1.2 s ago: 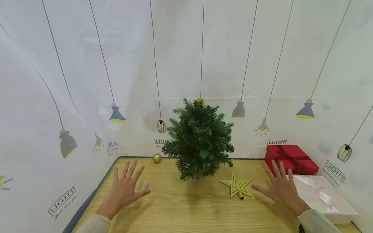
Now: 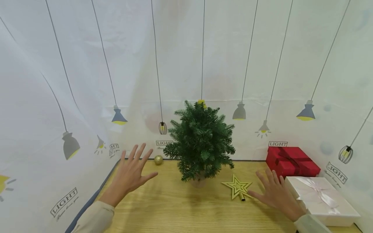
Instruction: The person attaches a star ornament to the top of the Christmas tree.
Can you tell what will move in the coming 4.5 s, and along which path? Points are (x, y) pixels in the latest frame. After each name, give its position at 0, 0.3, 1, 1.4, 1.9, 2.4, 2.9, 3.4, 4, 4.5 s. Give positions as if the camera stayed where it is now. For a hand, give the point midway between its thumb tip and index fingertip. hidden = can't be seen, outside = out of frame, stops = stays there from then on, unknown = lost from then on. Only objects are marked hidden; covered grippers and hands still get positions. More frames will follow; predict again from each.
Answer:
left hand: (157, 159) (162, 154) (167, 141) (173, 134) unknown
right hand: (250, 180) (249, 181) (246, 184) (242, 183) (243, 185) (242, 187) (242, 186) (243, 185) (243, 182) (247, 184)

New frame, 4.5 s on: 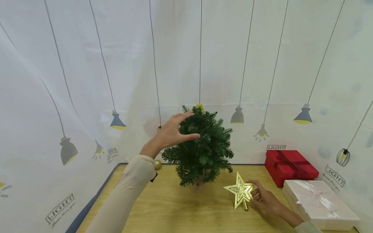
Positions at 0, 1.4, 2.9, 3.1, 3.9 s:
gold star tree topper: (241, 190) (250, 171) (251, 136) (250, 131) (236, 99)
right hand: (246, 188) (254, 170) (256, 137) (255, 132) (243, 102)

